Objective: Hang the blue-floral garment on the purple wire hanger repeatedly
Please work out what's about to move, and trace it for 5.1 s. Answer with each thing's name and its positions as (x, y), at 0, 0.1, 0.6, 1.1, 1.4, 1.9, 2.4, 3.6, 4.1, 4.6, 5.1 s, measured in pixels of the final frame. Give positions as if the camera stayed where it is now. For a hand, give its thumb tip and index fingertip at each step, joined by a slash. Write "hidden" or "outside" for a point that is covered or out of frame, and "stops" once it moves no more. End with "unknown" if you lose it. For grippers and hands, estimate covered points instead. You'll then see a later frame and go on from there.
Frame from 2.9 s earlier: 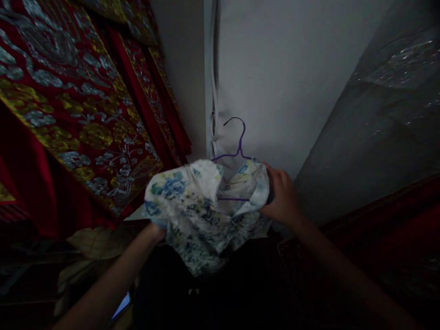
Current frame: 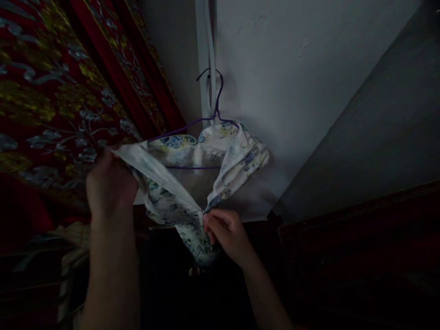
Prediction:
blue-floral white garment: (199, 188) (205, 186) (229, 203) (260, 221) (239, 273) (201, 221) (202, 221) (237, 194) (224, 191) (228, 221) (153, 268)
purple wire hanger: (213, 130) (213, 130) (213, 130) (213, 130) (213, 130) (213, 130) (213, 130) (213, 130) (213, 130) (194, 134) (151, 217)
left hand: (112, 148)/(132, 150) (133, 167)/(138, 166) (192, 212)/(192, 216) (244, 247)/(253, 245) (235, 242)/(245, 251) (162, 225)/(172, 224) (155, 219)/(164, 216) (172, 134)/(175, 134) (160, 141)/(165, 148) (182, 150)/(205, 159) (149, 217)/(138, 238)
right hand: (202, 214)/(207, 234) (202, 224)/(205, 244) (216, 240)/(221, 261) (248, 229)/(230, 226) (238, 292)/(228, 255) (226, 166)/(221, 148) (241, 177)/(239, 184) unknown

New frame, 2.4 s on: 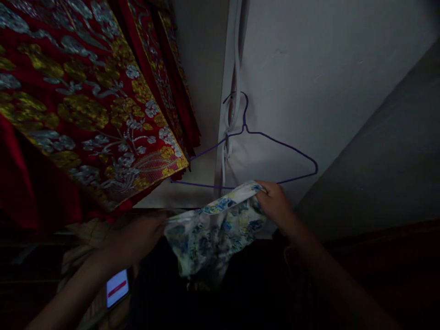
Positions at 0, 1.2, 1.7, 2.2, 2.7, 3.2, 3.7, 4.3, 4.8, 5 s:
blue-floral white garment: (213, 231) (250, 207) (238, 203) (246, 233) (177, 272) (216, 194) (234, 203) (229, 198) (227, 195) (233, 197)
purple wire hanger: (243, 144) (243, 144) (243, 144) (225, 148) (171, 221) (211, 120) (229, 143) stops
left hand: (168, 223)/(175, 222) (193, 144)/(194, 144) (181, 150)/(183, 156) (211, 162)/(227, 171) (177, 221)/(162, 241) (202, 201)/(210, 182) (229, 248)/(231, 255) (230, 259)/(241, 255) (230, 250)/(216, 243) (227, 201)/(213, 195)

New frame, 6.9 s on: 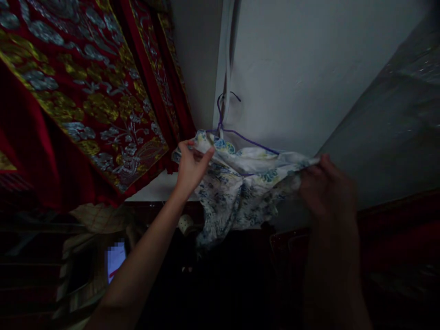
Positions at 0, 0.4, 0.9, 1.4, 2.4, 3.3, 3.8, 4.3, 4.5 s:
blue-floral white garment: (232, 188) (218, 196) (180, 236) (226, 244) (211, 204) (224, 189) (236, 188) (219, 186) (226, 180)
purple wire hanger: (223, 137) (223, 137) (223, 137) (223, 137) (223, 137) (223, 137) (223, 137) (223, 137) (219, 129)
left hand: (210, 155)/(195, 147) (188, 147)/(185, 140) (153, 211)/(149, 210) unknown

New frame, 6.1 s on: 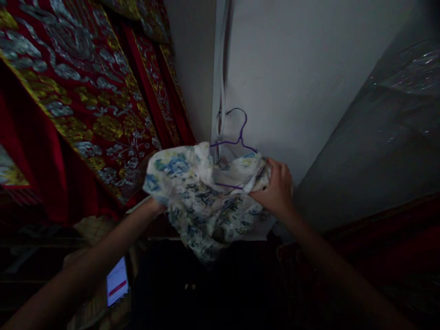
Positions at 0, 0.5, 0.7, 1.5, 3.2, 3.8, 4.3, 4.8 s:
blue-floral white garment: (206, 197) (210, 200) (207, 203) (208, 194) (207, 203) (231, 223) (220, 265) (221, 220)
purple wire hanger: (238, 152) (222, 151) stops
right hand: (243, 185)/(263, 158) (246, 200)/(249, 174) (244, 220)/(233, 228) (222, 230)/(224, 245) (218, 226)/(216, 239) (237, 226)/(230, 236) (217, 242)/(213, 237) (244, 184)/(238, 169)

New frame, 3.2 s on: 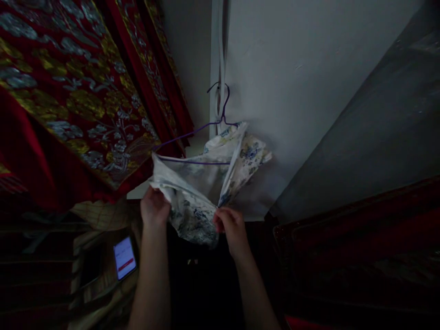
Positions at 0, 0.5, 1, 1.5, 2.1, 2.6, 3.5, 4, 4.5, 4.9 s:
blue-floral white garment: (206, 188) (231, 207) (219, 246) (220, 203) (216, 204) (223, 198) (235, 180) (224, 183) (258, 180) (158, 239)
purple wire hanger: (220, 131) (220, 131) (220, 131) (220, 131) (220, 131) (220, 131) (220, 131) (220, 131) (260, 95) (167, 187)
left hand: (155, 183)/(155, 186) (202, 207)/(207, 218) (220, 206)/(234, 207) (179, 208)/(175, 212) (164, 190)/(174, 185) (176, 163)/(177, 164) (185, 133)/(189, 131) (186, 133)/(190, 136) (213, 95)/(218, 108) (178, 193)/(181, 200)
right hand: (217, 210)/(215, 222) (237, 210)/(230, 219) (216, 225)/(212, 220) (245, 167)/(239, 152) (248, 174)/(247, 175) (254, 179)/(256, 181) (295, 137)/(288, 147) (302, 142)/(279, 152) (305, 191)/(293, 173) (234, 215)/(226, 201)

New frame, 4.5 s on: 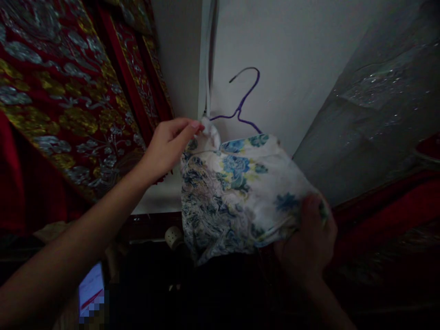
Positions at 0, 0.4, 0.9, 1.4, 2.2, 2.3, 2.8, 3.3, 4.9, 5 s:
blue-floral white garment: (237, 194) (142, 256) (181, 212) (210, 192) (208, 189) (207, 188) (208, 187) (211, 187) (188, 196) (188, 196)
purple wire hanger: (237, 125) (153, 201) (172, 155) (209, 150) (201, 154) stops
left hand: (200, 121)/(204, 130) (164, 208)/(167, 214) (150, 151)/(153, 143) (203, 217)/(205, 214) (202, 240)/(189, 219) (204, 241)/(188, 218) (205, 240)/(199, 228) (208, 241)/(204, 233) (129, 165)/(139, 168) (130, 172)/(139, 176)
right hand: (275, 203)/(266, 187) (216, 228)/(210, 214) (239, 149)/(238, 161) (277, 163)/(270, 167) (205, 236)/(206, 243) (204, 236)/(204, 245) (206, 237)/(207, 244) (210, 236)/(211, 240) (200, 215)/(201, 226) (199, 220)/(200, 233)

